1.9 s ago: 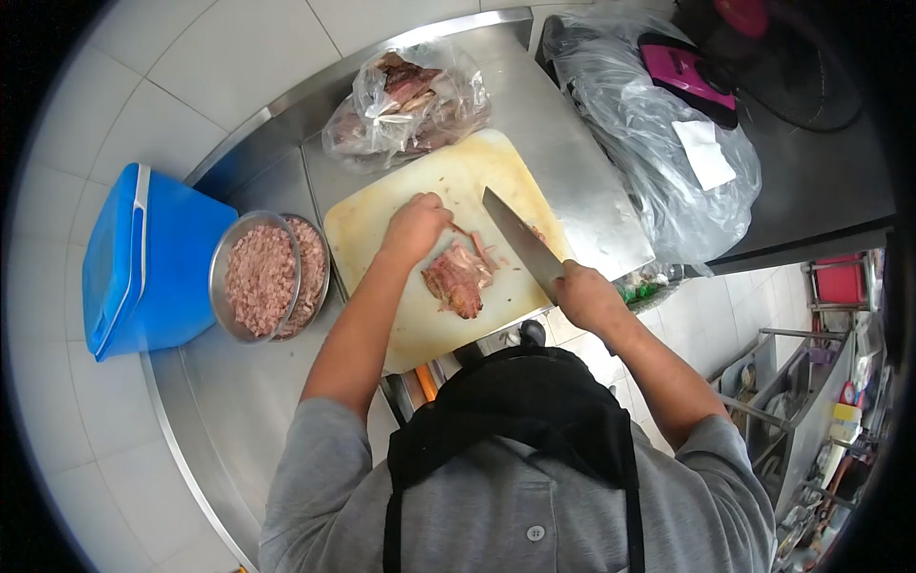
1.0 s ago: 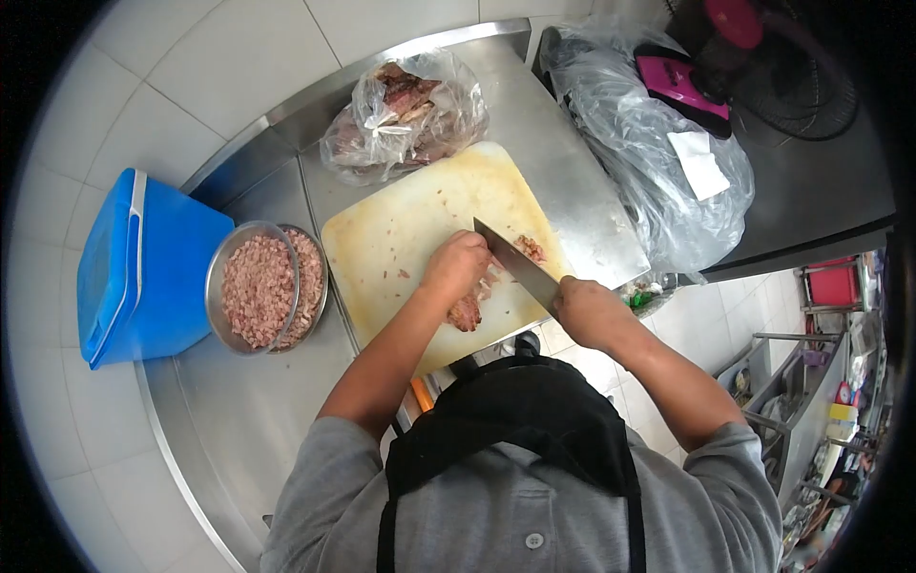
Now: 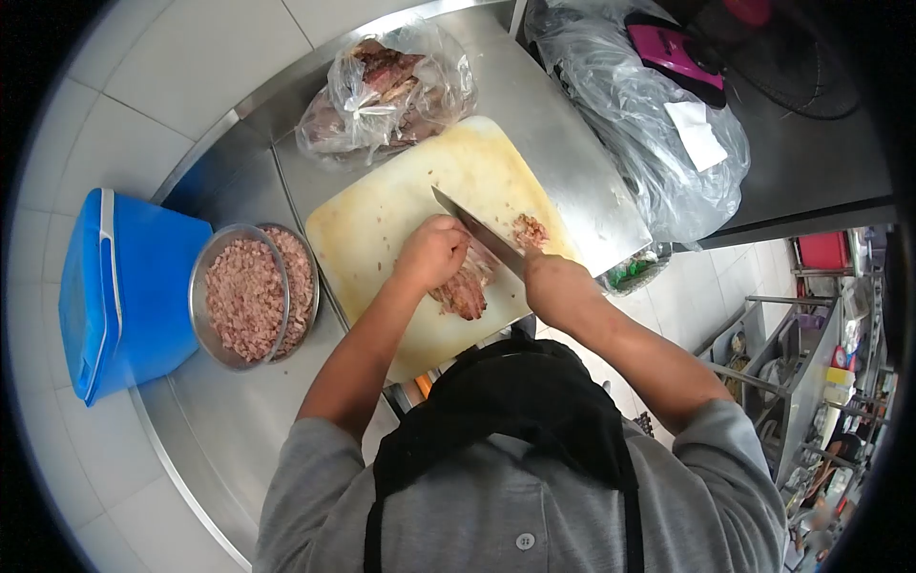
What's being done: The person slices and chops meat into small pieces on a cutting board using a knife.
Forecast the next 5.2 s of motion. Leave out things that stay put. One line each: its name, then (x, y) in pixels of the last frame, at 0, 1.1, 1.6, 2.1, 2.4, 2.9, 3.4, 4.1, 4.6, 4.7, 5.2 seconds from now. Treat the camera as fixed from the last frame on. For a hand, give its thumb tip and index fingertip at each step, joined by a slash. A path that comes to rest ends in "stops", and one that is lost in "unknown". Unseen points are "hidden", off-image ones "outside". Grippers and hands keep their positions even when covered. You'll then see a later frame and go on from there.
large kitchen knife: (491, 241) (497, 260) (478, 248) (493, 265) (470, 250) (483, 265) (467, 262) (490, 280) (480, 279) (452, 266) (478, 284)
left hand: (462, 246)/(465, 243) (457, 265)/(457, 250) (457, 264)/(456, 253) (458, 264)/(455, 257) (459, 266)/(456, 259) (463, 279)/(464, 267) (462, 278)/(462, 268) (455, 288)/(455, 271) (456, 287)/(453, 274) (456, 287)/(453, 274) (455, 295)/(455, 281)
right hand: (541, 281)/(539, 274) (552, 293)/(549, 286) (538, 282)/(537, 274) (550, 296)/(547, 287) (526, 279)/(523, 268) (542, 301)/(539, 291) (532, 297)/(528, 286) (548, 304)/(544, 295) (536, 309)/(533, 300) (518, 299)/(516, 290) (542, 319)/(540, 308)

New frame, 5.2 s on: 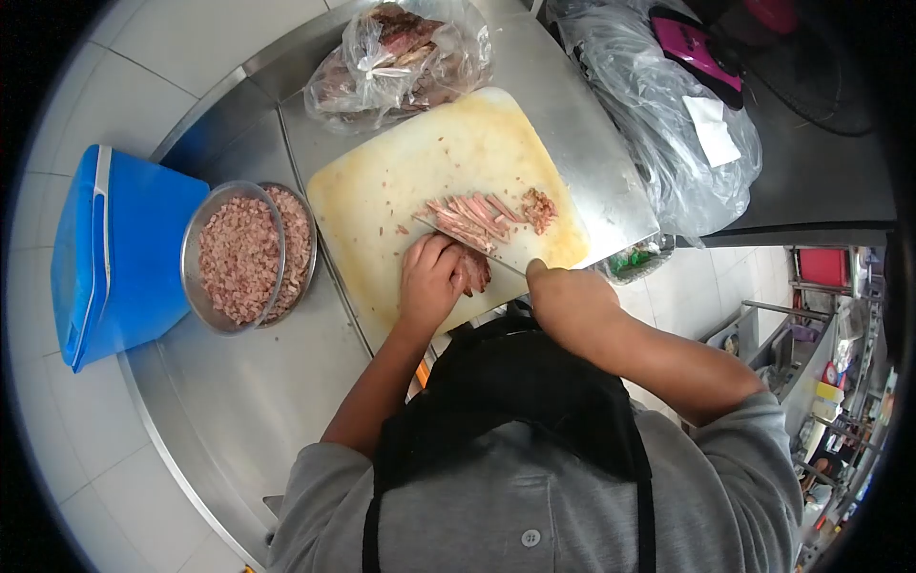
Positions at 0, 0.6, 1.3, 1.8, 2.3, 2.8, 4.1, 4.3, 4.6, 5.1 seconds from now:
large kitchen knife: (484, 254) (490, 258) (481, 259) (462, 251) (452, 249) (442, 246) (471, 273) (444, 259) (474, 276) (465, 281)
piece of pink cured meat: (469, 266) (468, 267) (465, 270) (463, 272) (463, 274) (458, 275) (454, 280) stops
left hand: (458, 265)/(460, 250) (459, 262)/(456, 251) (453, 266)/(452, 254) (450, 265)/(449, 255) (449, 267)/(449, 258) (446, 270)/(444, 261) (456, 291)/(442, 276) (459, 289)/(442, 272) (456, 295)/(443, 280) (434, 285)/(433, 277)
right hand: (549, 295)/(547, 284) (558, 299)/(555, 286) (542, 297)/(540, 288) (529, 289)/(525, 278) (520, 282)/(515, 274) (509, 281)/(504, 270) (537, 306)/(537, 294) (509, 290)/(508, 282) (534, 306)/(533, 296) (523, 309)/(520, 298)

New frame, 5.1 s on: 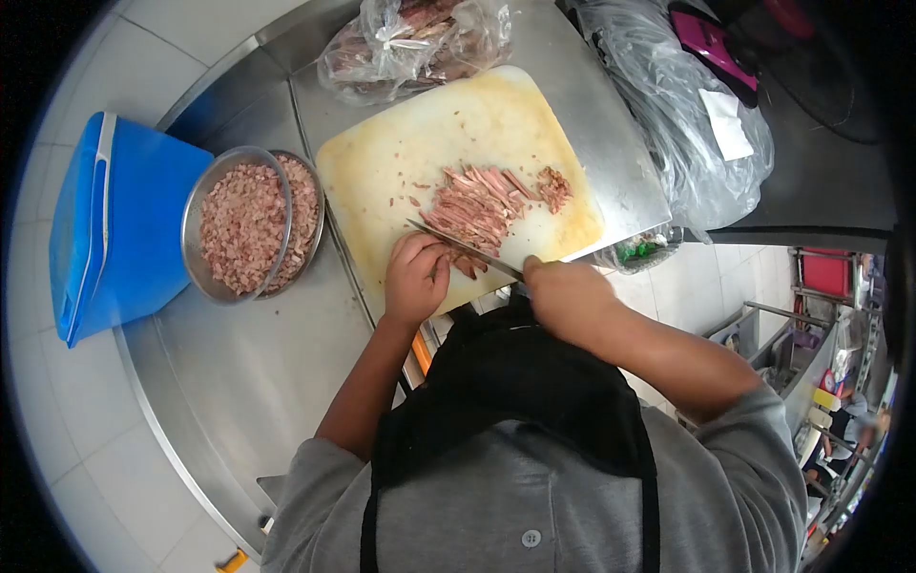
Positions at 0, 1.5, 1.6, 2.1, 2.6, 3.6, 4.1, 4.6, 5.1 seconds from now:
large kitchen knife: (478, 255) (457, 244) (470, 254) (470, 259) (456, 253) (586, 219) (608, 225) (581, 222) (575, 212)
piece of pink cured meat: (464, 259) (461, 263) (461, 261) (459, 260) (457, 256) (499, 217) (489, 231) (461, 213) (460, 219)
left hand: (445, 259)/(445, 250) (454, 268)/(458, 261) (455, 270)/(457, 262) (454, 269)/(458, 263) (454, 270)/(454, 263) (539, 145)/(530, 130) (489, 265)/(521, 214) (489, 219)/(457, 189) (474, 235)/(427, 203)
right hand: (538, 286)/(534, 275) (522, 272)/(519, 263) (534, 283)/(532, 274) (530, 292)/(528, 282) (518, 286)/(516, 274) (610, 261)/(608, 266) (623, 265)/(624, 271) (603, 269)/(605, 267) (609, 256)/(612, 245)

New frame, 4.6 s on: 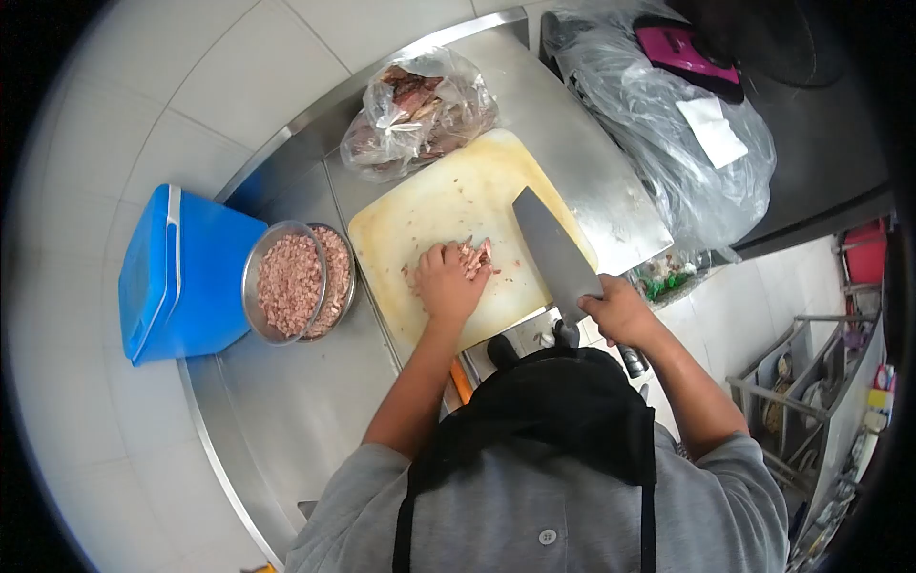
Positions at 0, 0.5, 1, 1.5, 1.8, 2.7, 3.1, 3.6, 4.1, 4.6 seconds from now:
large kitchen knife: (560, 261) (550, 252) (598, 224) (563, 246) (524, 237) (521, 244) (538, 249) (521, 253) (490, 258) (470, 249)
piece of pink cured meat: (462, 266) (460, 272) (453, 273) (470, 261) (467, 264) (462, 272) (471, 273) (475, 269) (472, 279) (471, 284)
left hand: (487, 269)/(456, 246) (472, 284)/(433, 261) (545, 252)/(533, 217) (499, 263)/(448, 229) (493, 273)/(459, 234) (489, 257)/(484, 247) (473, 270)/(474, 260) (487, 278)/(466, 236) (477, 261)/(476, 254) (472, 264)/(466, 255)
right hand: (583, 301)/(591, 299) (583, 287)/(592, 277) (624, 260)/(634, 261) (601, 277)/(612, 277) (567, 263)/(573, 258) (560, 273)/(572, 271) (574, 278)/(585, 280) (558, 285)/(569, 282) (534, 291)/(538, 284) (523, 273)/(526, 267)

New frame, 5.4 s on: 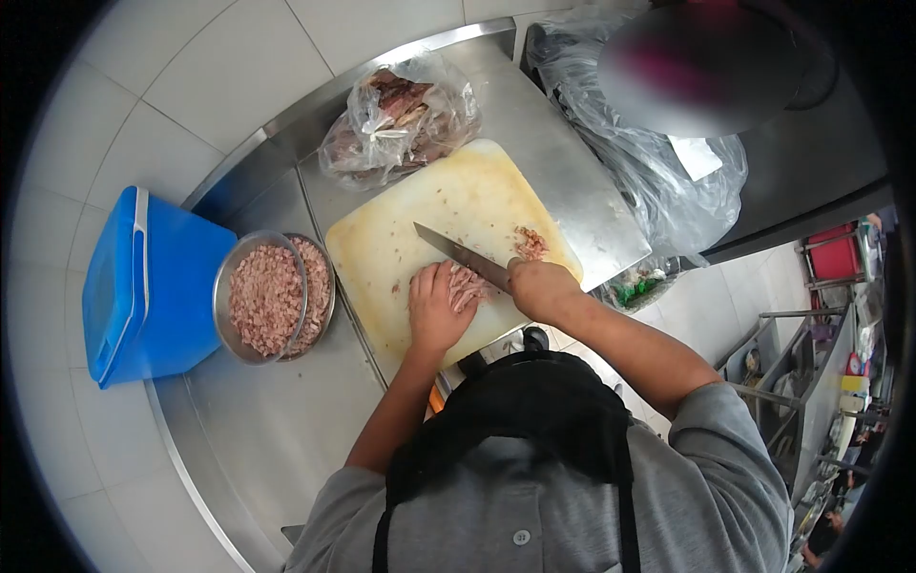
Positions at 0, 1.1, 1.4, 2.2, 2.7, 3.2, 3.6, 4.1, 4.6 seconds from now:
large kitchen knife: (475, 262) (475, 266) (452, 262) (463, 266) (484, 283) (460, 270) (471, 270) (456, 275) (493, 282)
left hand: (474, 300)/(450, 262) (460, 280)/(455, 274) (459, 284)/(453, 277) (425, 280)/(419, 270) (451, 286)/(451, 279) (473, 297)/(452, 276) (463, 297)/(456, 287) (457, 291)/(454, 284) (416, 274)/(409, 264)
right hand: (513, 284)/(520, 281) (535, 293)/(533, 285) (513, 288)/(511, 281) (516, 289)/(515, 284) (539, 309)/(537, 299) (515, 288)/(511, 283) (532, 293)/(528, 285) (516, 297)/(515, 293) (535, 302)/(543, 296)

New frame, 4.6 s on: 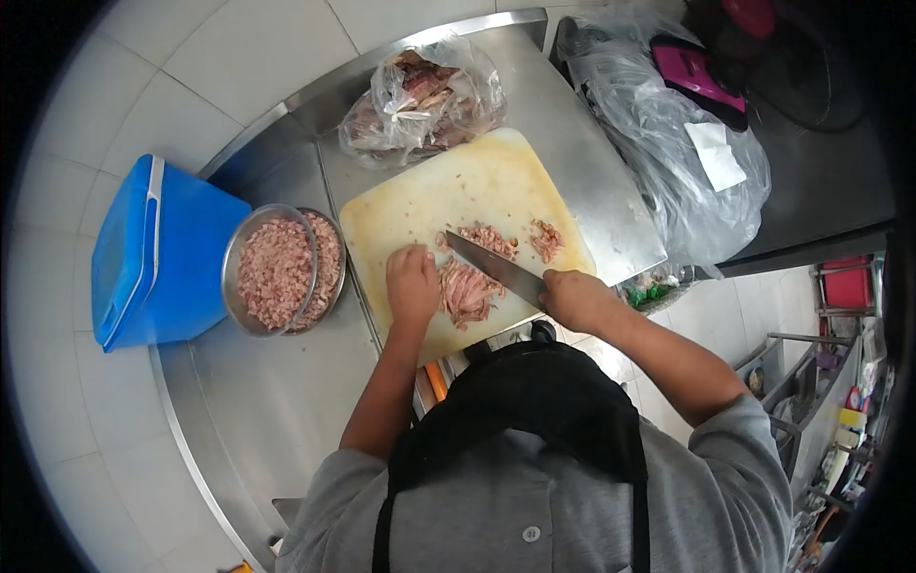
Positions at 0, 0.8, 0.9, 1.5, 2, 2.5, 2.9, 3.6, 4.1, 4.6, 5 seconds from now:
large kitchen knife: (505, 274) (495, 282) (481, 274) (483, 281) (479, 278) (461, 272) (470, 281) (467, 271) (465, 264) (469, 266) (467, 284)
left hand: (428, 258)/(421, 247) (466, 284)/(463, 278) (467, 285)/(465, 279) (472, 295)/(468, 285) (468, 294)/(462, 280) (463, 290)/(457, 279) (462, 294)/(456, 283) (423, 268)/(424, 260) (432, 256)/(425, 255) (459, 298)/(452, 287) (460, 298)/(459, 289)
right hand: (546, 298)/(554, 292) (549, 313)/(549, 302) (530, 303)/(532, 296) (538, 312)/(536, 300) (533, 310)/(532, 301) (518, 304)/(515, 296) (526, 312)/(525, 303) unknown

